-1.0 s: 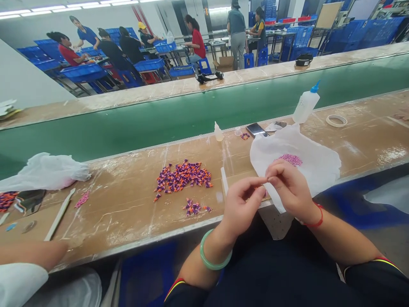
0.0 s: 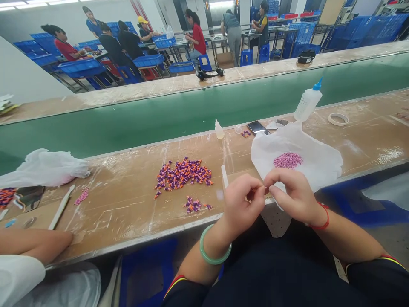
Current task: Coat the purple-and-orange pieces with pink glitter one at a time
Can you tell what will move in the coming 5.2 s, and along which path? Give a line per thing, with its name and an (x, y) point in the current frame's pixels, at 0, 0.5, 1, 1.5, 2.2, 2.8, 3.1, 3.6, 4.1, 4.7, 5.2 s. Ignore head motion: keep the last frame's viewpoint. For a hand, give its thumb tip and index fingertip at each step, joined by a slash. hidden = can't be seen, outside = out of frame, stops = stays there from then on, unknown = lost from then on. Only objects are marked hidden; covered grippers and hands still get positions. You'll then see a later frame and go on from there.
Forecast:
purple-and-orange piece: (250, 197) (238, 200) (229, 202) (229, 200) (240, 197) (244, 196) (242, 196) (240, 202) hidden hidden hidden
left hand: (261, 187)/(262, 197) (254, 186)/(256, 193) (229, 200)/(229, 200) (231, 200)/(229, 200) (241, 204)/(236, 200) (246, 203)/(241, 200) (245, 200)/(240, 200) (235, 202)/(234, 202) (205, 188)/(208, 189) (206, 184)/(208, 187) (201, 182)/(198, 184)
right hand: (270, 188)/(269, 193) (263, 188)/(266, 194) (249, 185)/(253, 189) (244, 187)/(250, 190) (247, 194)/(244, 200) (250, 196)/(245, 202) (248, 195)/(245, 202) (250, 199)/(245, 198) (271, 176)/(266, 175) (297, 161)/(294, 160) (291, 165)/(291, 165)

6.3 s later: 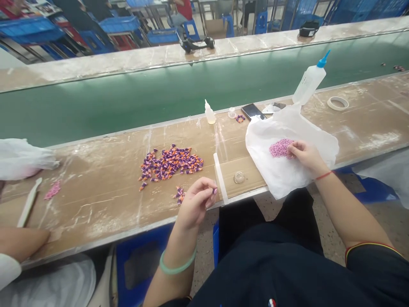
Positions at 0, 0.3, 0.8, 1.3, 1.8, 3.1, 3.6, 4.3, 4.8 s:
purple-and-orange piece: (214, 191) (227, 193) (238, 189) (249, 186) (261, 182) (219, 188) (223, 191) (235, 195) (238, 195)
left hand: (214, 189)/(213, 190) (228, 188)/(227, 191) (278, 177)/(274, 182) (271, 177)/(268, 186) (260, 176)/(259, 183) (220, 189)/(222, 191) (223, 194)/(222, 191) (235, 200)/(231, 197) (239, 199)/(235, 196)
right hand: (285, 146)/(290, 151) (289, 146)/(293, 154) (276, 174)/(280, 182) (270, 177)/(276, 185) (267, 177)/(265, 182) (239, 178)/(248, 180) (233, 181)/(241, 187) (244, 193)/(244, 203) (248, 195)/(248, 204)

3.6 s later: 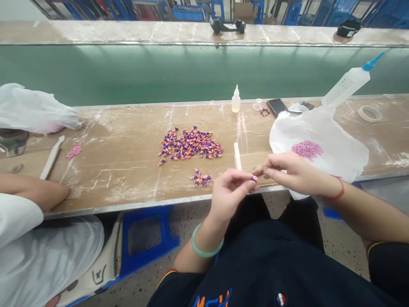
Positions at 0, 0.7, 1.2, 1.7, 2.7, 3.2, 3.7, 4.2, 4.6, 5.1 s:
purple-and-orange piece: (254, 179) (273, 184) (276, 185) (275, 184) (195, 177) hidden hidden hidden hidden hidden
left hand: (255, 182)/(252, 179) (273, 190)/(270, 186) (278, 190)/(274, 186) (278, 189)/(274, 186) (191, 178)/(191, 177) (208, 158)/(212, 161) (217, 162)/(215, 162) (241, 180)/(237, 181) (253, 183)/(248, 187) (279, 181)/(270, 186)
right hand: (266, 171)/(273, 179) (282, 184)/(282, 194) (285, 187)/(285, 196) (284, 185)/(288, 196) (261, 194)/(253, 195) (310, 164)/(302, 164) (320, 161)/(316, 160) (312, 160)/(314, 163) (315, 154)/(317, 154) (327, 163)/(323, 166)

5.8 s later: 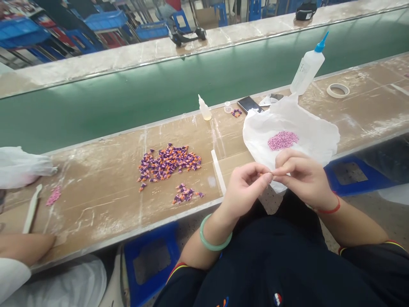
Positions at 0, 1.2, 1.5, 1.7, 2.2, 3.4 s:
purple-and-orange piece: hidden hidden (220, 191) (220, 192) (221, 188) (229, 191)
left hand: (276, 174)/(272, 181) (233, 184)/(233, 182) (222, 192)/(220, 191) (224, 194)/(221, 194) (221, 190)/(220, 188) (231, 199)/(227, 197)
right hand: (272, 176)/(274, 180) (255, 177)/(257, 185) (244, 170)/(247, 175) (242, 171)/(245, 176) (235, 176)/(242, 181) (239, 190)/(241, 198)

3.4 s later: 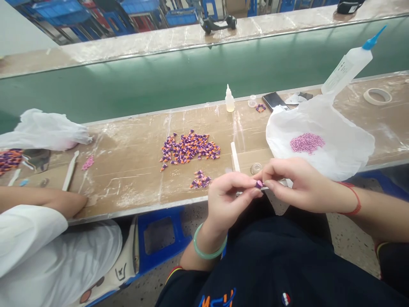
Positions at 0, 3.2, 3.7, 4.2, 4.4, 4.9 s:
purple-and-orange piece: hidden (226, 171) (249, 174) hidden hidden hidden
left hand: (260, 191)/(256, 188) (232, 171)/(228, 170) (249, 173)/(251, 172) (298, 166)/(294, 168) (300, 163)/(295, 170) (291, 167)/(295, 172)
right hand: (268, 184)/(271, 192) (311, 136)/(309, 139) (317, 143)/(309, 144) (308, 157)/(307, 160) (300, 162)/(303, 163) (303, 166)/(302, 161)

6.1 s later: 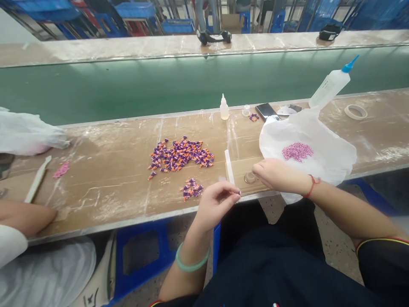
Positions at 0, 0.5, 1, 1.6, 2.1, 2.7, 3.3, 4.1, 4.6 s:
purple-and-orange piece: (239, 193) (240, 191) (247, 189) (254, 193) (256, 191) (256, 192) (260, 198) (256, 201) (263, 199)
left hand: (241, 194)/(239, 194) (243, 194)/(240, 192) (249, 195)/(245, 190) (256, 201)/(252, 194) (257, 196)/(254, 193) (255, 194)/(258, 196) (258, 198)/(259, 200) (252, 205)/(257, 205) (262, 201)/(261, 200)
right hand: (260, 173)/(262, 179) (257, 173)/(258, 180) (256, 184)/(258, 192) (262, 191)/(266, 199) (262, 189)/(264, 199) (266, 190)/(255, 191) (270, 195)/(255, 195) (263, 202)/(256, 203) (271, 198)/(265, 202)

